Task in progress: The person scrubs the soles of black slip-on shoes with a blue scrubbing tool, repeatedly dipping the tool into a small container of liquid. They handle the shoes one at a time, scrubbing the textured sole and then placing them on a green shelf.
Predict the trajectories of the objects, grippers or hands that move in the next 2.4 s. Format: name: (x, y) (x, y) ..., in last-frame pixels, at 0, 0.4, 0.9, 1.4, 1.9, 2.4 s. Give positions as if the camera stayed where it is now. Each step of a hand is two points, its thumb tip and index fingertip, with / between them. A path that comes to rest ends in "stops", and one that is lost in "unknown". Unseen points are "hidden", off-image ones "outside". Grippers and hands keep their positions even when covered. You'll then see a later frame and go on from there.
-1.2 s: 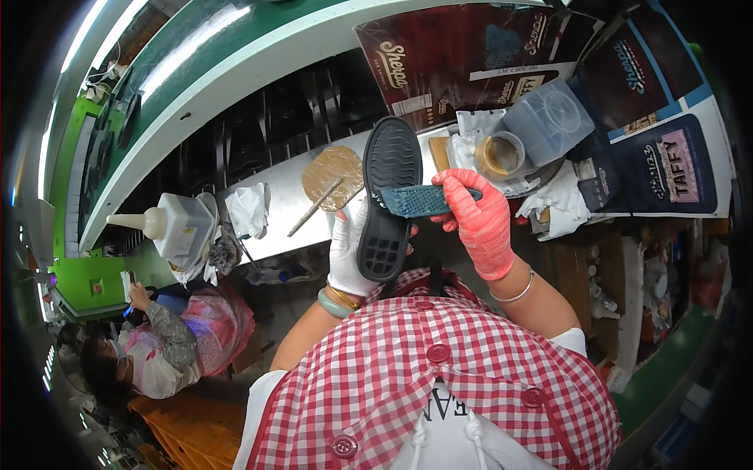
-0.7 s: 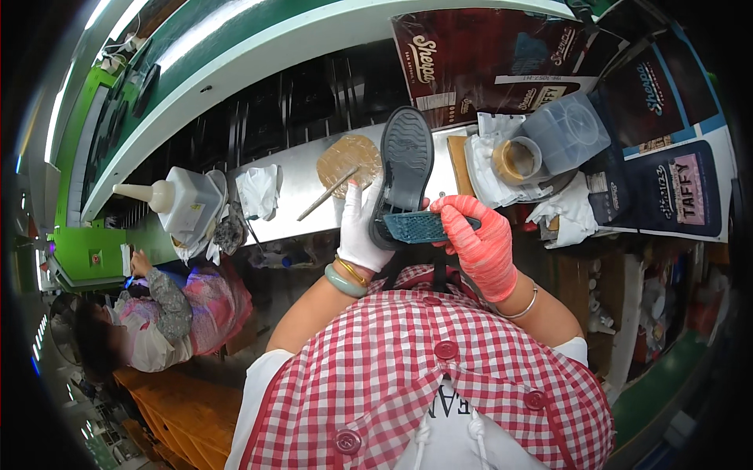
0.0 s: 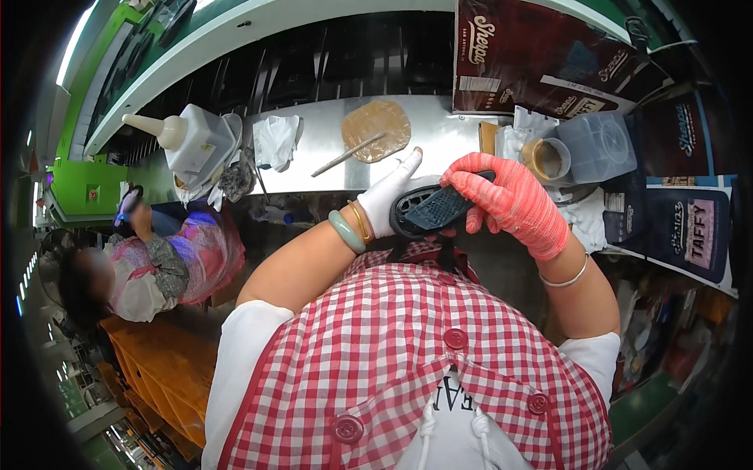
black shoe sole: (451, 207) (446, 217) (437, 200) (413, 165) (418, 163) (435, 142)
blue scrubbing tool: (446, 203) (437, 211) (502, 204) (556, 169) (546, 172) (467, 164)
left hand: (414, 146)/(459, 187) (417, 146)/(451, 195) (414, 160)/(438, 185) (374, 170)/(408, 170) (386, 172)/(417, 174) (395, 166)/(440, 166)
right hand: (456, 177)/(449, 185) (446, 190)/(441, 192) (538, 188)/(525, 189) (566, 165)/(564, 164) (573, 171)/(564, 169) (499, 156)/(481, 149)

